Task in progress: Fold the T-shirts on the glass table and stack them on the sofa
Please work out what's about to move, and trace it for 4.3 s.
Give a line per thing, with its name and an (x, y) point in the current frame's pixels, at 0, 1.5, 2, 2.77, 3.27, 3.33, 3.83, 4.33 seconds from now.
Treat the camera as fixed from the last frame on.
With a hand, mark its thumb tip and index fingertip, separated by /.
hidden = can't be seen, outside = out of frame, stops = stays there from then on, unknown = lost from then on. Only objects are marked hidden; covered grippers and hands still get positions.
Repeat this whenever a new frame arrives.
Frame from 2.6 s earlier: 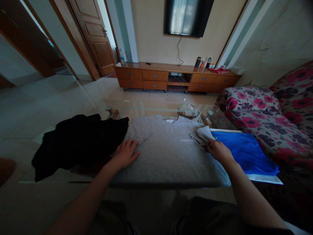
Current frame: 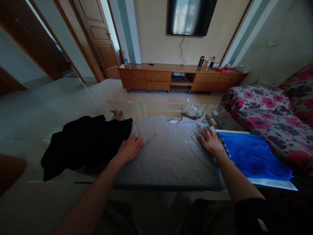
left hand: (142, 143)/(142, 143) (143, 142)/(140, 134) (144, 142)/(142, 133) (136, 145)/(136, 138) (116, 200)/(110, 212) (114, 208)/(106, 220) (117, 204)/(115, 199) unknown
right hand: (201, 136)/(206, 129) (206, 144)/(206, 138) (205, 143)/(206, 137) (216, 146)/(213, 141) (230, 207)/(231, 217) (230, 215)/(234, 224) (227, 202)/(227, 189) (237, 218)/(233, 216)

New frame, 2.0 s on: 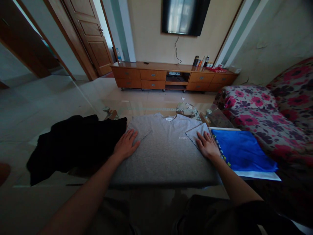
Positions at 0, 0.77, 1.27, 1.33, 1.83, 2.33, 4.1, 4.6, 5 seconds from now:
gray T-shirt: (166, 150) (168, 153) (168, 153) (168, 153) (168, 153) (168, 157) (171, 176) (170, 171) (169, 167)
left hand: (139, 142)/(137, 133) (131, 145)/(131, 137) (111, 200)/(105, 213) (109, 208)/(101, 220) (113, 204)/(111, 200) unknown
right hand: (200, 140)/(200, 134) (209, 143)/(207, 138) (223, 200)/(224, 209) (222, 207)/(226, 216) (220, 195)/(220, 184) (229, 210)/(225, 208) unknown

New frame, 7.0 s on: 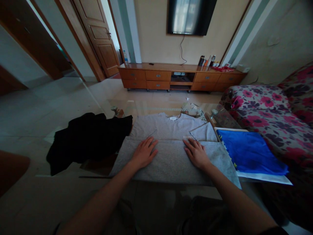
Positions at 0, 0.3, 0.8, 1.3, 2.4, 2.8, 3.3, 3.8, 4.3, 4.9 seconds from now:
left hand: (157, 151)/(158, 142) (154, 146)/(155, 139) (156, 148)/(154, 139) (163, 159)/(162, 146) (137, 157)/(135, 143) (135, 160)/(133, 146) (139, 149)/(136, 138) (141, 153)/(139, 140) (150, 159)/(150, 146) (168, 158)/(167, 145)
right hand: (187, 149)/(184, 142) (188, 144)/(186, 138) (185, 144)/(186, 137) (173, 157)/(172, 146) (207, 158)/(208, 145) (207, 160)/(208, 148) (202, 149)/(207, 139) (199, 153)/(203, 143) (190, 156)/(194, 144) (172, 156)/(172, 144)

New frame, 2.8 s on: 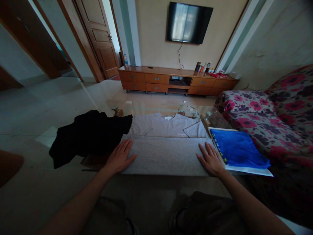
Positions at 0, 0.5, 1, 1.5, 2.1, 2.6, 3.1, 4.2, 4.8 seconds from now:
gray T-shirt: (168, 144) (167, 143) (167, 143) (167, 144) (168, 142) (167, 142) (165, 143) (169, 140) (169, 150)
left hand: (135, 154)/(133, 142) (139, 145)/(136, 135) (141, 148)/(139, 137) (149, 153)/(149, 142) (165, 152)/(165, 141) (156, 137)/(154, 129) (141, 118)/(139, 114) (134, 121)/(135, 120) (139, 158)/(145, 154)
right hand: (200, 154)/(201, 144) (196, 145)/(201, 137) (193, 149)/(198, 140) (185, 151)/(189, 141) (169, 151)/(169, 140) (183, 133)/(185, 127) (197, 123)/(197, 120) (204, 129)/(205, 127) (199, 163)/(191, 158)

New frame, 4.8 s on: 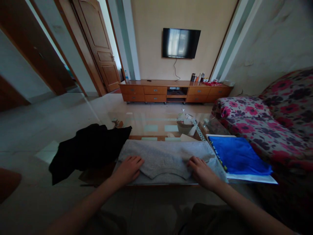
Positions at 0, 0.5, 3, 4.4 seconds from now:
left hand: (137, 170)/(143, 165) (140, 175)/(143, 175) (156, 159)/(159, 159) (163, 170)/(168, 157)
right hand: (197, 172)/(189, 167) (195, 176)/(190, 173) (185, 156)/(183, 154) unknown

